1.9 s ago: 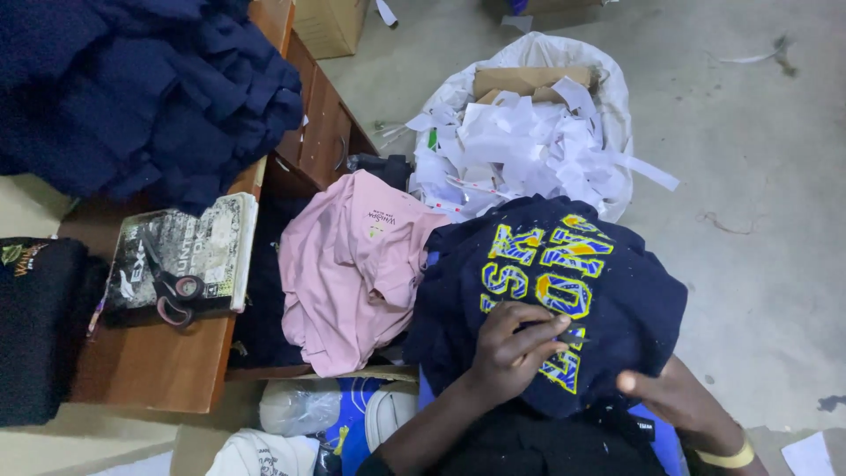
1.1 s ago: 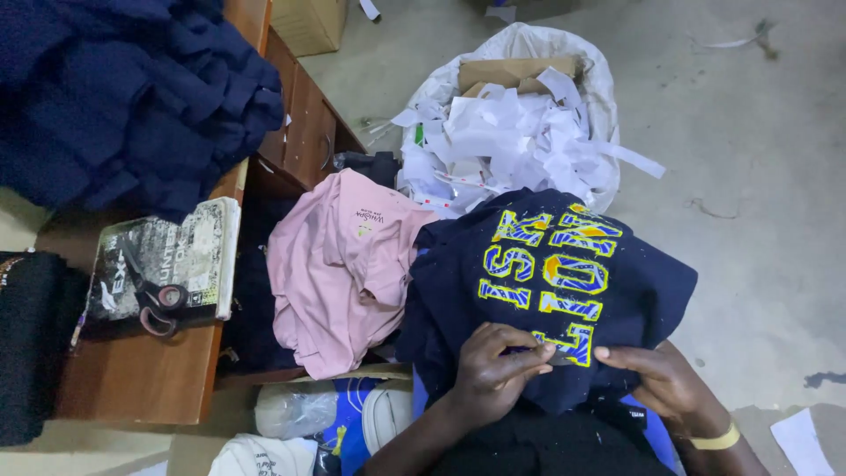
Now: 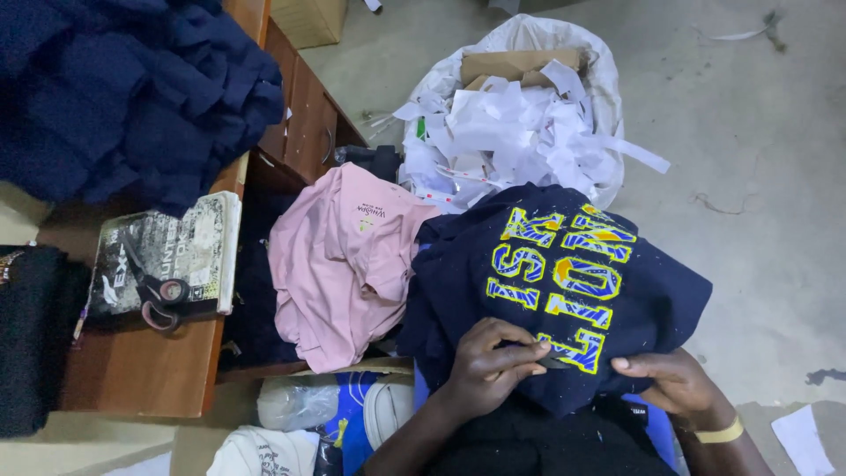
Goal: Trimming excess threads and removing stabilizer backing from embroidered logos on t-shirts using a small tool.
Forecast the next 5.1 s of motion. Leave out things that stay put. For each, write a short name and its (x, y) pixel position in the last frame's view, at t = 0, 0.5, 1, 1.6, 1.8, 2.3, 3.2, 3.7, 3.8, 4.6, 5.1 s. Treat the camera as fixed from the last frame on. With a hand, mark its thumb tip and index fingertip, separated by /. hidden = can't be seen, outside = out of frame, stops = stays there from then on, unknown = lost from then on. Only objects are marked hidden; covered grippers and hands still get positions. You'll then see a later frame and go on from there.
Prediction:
navy t-shirt with ISK LIONS lettering: (546, 280) (547, 279) (546, 281) (547, 282) (548, 282) (548, 285) (554, 276) (558, 303) (560, 310) (542, 316) (537, 320)
small purple thread snips: (550, 356) (547, 355) (562, 359) (558, 355) (560, 360) (540, 356) (470, 298) (483, 313) (486, 316) (516, 347) (500, 334)
left hand: (546, 366)/(545, 349) (548, 361)/(549, 355) (555, 364)/(561, 352) (557, 363)/(562, 357) (556, 367)/(558, 356) (539, 362)/(539, 341) (493, 288)/(485, 266) (485, 304)/(483, 277) (487, 314)/(483, 285) (505, 344)/(522, 339) (510, 356)/(522, 346)
right hand: (620, 349)/(599, 316) (633, 378)/(613, 351) (609, 345)/(587, 313) (616, 345)/(593, 323) (614, 343)/(599, 303) (621, 353)/(608, 299) (681, 310)/(661, 294) (708, 302)/(622, 287) (671, 348)/(613, 293) (608, 358)/(567, 326) (611, 360)/(566, 324)

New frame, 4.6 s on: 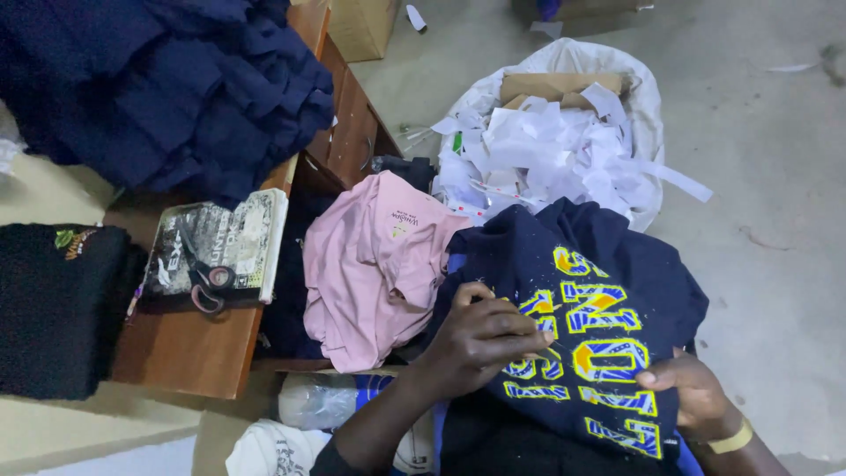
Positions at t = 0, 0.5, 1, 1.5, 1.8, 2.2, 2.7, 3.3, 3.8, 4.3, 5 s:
small purple thread snips: (545, 349) (528, 337) (528, 335) (531, 349) (534, 351) (538, 346) (546, 353) (548, 351) (550, 352) (554, 349) (564, 349)
left hand: (533, 346)/(551, 341) (537, 360)/(550, 349) (530, 341)/(543, 339) (536, 360)/(523, 341) (540, 359)/(529, 343) (543, 353)/(531, 337) (551, 362)/(535, 336) (549, 355)/(539, 332) (551, 357)/(538, 334) (553, 356)/(548, 340) (556, 348)/(566, 340)
right hand: (634, 374)/(593, 340) (639, 372)/(593, 336) (647, 374)/(606, 346) (652, 359)/(603, 339) (640, 375)/(606, 332) (638, 378)/(597, 344) (592, 374)/(612, 315) (595, 384)/(617, 323) (596, 382)/(612, 330) (590, 390)/(597, 337) (593, 378)/(608, 335)

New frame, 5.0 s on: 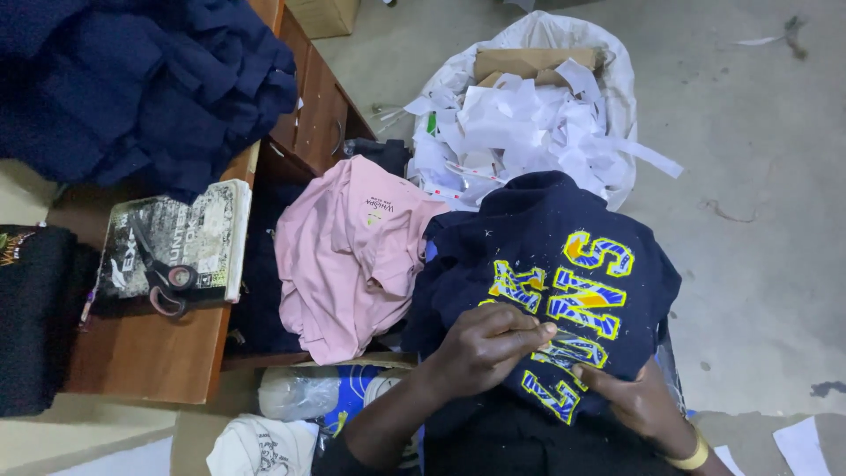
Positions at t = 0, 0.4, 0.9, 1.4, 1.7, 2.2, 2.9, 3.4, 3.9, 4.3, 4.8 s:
small purple thread snips: (549, 341) (544, 343) (548, 347) (545, 345) (543, 340) (540, 331) (558, 338) (555, 335) (555, 334) (559, 333) (567, 345)
left hand: (541, 341)/(551, 333) (538, 354)/(539, 328) (546, 355)/(546, 333) (541, 344)/(546, 330) (543, 346)/(555, 334) (533, 335)/(541, 319) (551, 342)/(561, 329) (545, 342)/(553, 323) (547, 339)/(554, 323) (555, 340)/(565, 323) (553, 341)/(569, 336)
right hand: (577, 366)/(591, 321) (577, 372)/(590, 323) (574, 374)/(580, 328) (572, 371)/(587, 320) (638, 355)/(607, 321) (613, 364)/(597, 337) (601, 373)/(592, 337) (606, 378)/(600, 341) (590, 350)/(591, 310) (604, 344)/(604, 301) (607, 343)/(609, 297)

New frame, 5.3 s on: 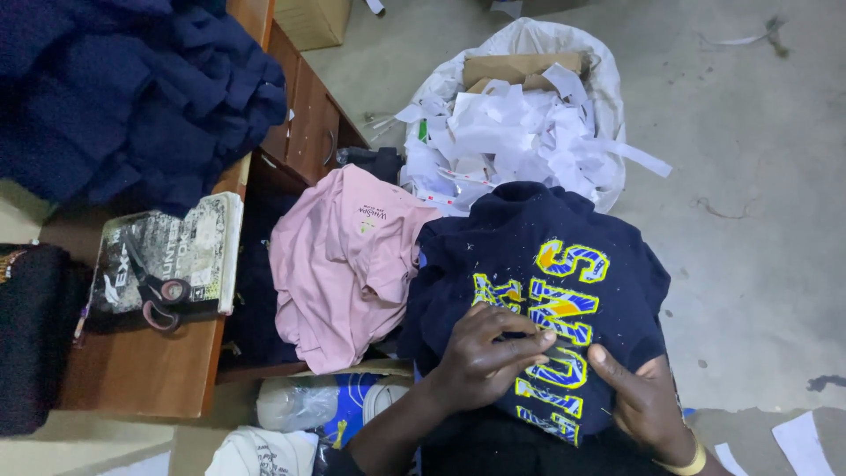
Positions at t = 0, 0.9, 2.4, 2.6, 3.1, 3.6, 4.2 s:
left hand: (543, 353)/(549, 338) (538, 347)/(542, 329) (534, 338)/(542, 325) (532, 335)/(543, 329) (532, 338)/(540, 332) (535, 343)/(547, 334) (524, 335)/(536, 328)
right hand: (593, 344)/(589, 304) (591, 346)/(593, 303) (586, 378)/(583, 336) (587, 355)/(595, 312) (584, 361)/(592, 319) (580, 367)/(589, 322) (593, 355)/(598, 311)

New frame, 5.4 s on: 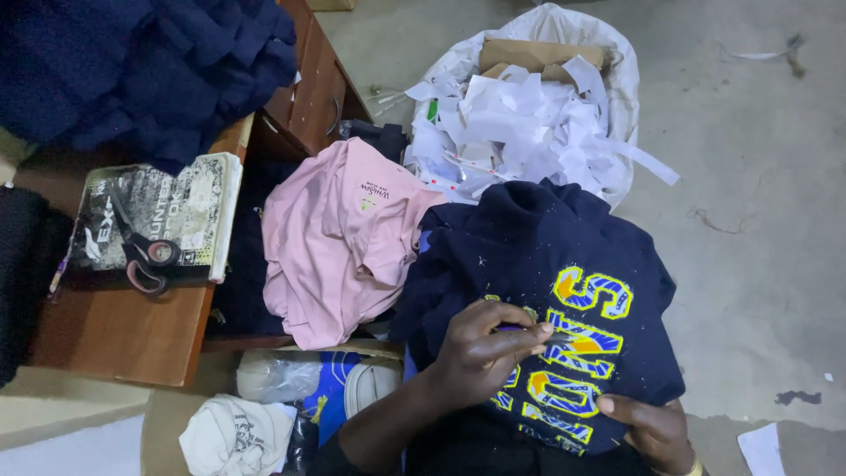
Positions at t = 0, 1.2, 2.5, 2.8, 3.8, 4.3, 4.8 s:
navy t-shirt with ISK LIONS lettering: (545, 307) (551, 311) (543, 319) (541, 317) hidden hidden (531, 330)
small purple thread snips: (542, 336) (549, 337) (535, 342) (534, 343) (532, 337) (539, 337) (527, 326)
left hand: (538, 344)/(547, 327) (545, 344)/(553, 331) (536, 357)/(539, 337) (535, 360)/(540, 341) (531, 345)/(535, 326) (534, 341)/(539, 326) (527, 334)/(534, 311)
right hand: (602, 379)/(612, 330) (597, 381)/(616, 347) (607, 399)/(600, 331) (606, 400)/(610, 337) unknown

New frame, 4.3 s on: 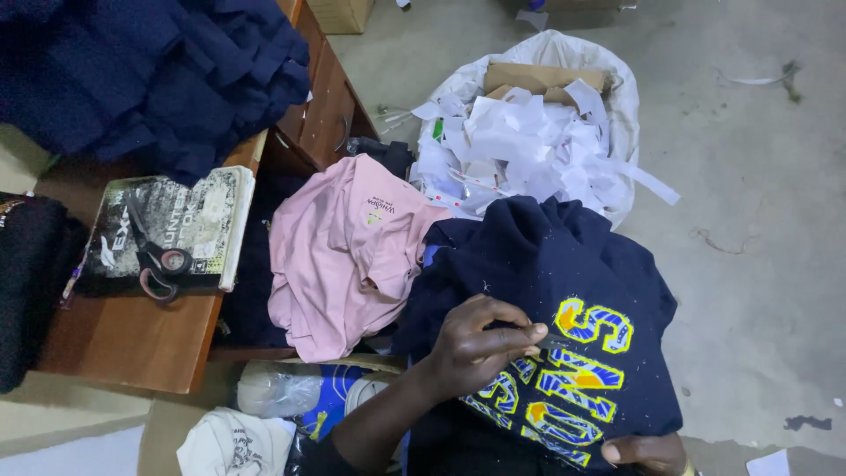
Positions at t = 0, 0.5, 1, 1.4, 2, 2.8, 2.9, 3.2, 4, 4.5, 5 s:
navy t-shirt with ISK LIONS lettering: hidden (535, 329) (549, 255) stops
pink t-shirt with WhiSpa logo: (348, 255) (348, 255) (348, 255) (342, 244) (421, 285) (499, 306) (496, 298) (489, 280) (531, 307) (521, 311) (519, 319)
small purple thread snips: (542, 340) (530, 330) (487, 308) hidden hidden (400, 342) (388, 333) (443, 440) (492, 387) (512, 365) (508, 367)
left hand: (538, 345)/(542, 328) (531, 339)/(538, 315) (475, 312)/(488, 294) (368, 253)/(355, 248) (565, 414)/(605, 405) (425, 359)/(428, 316) (399, 326)/(402, 320) (470, 431)/(473, 395) (599, 456)/(636, 461) (531, 383)/(524, 335) (529, 377)/(523, 348)

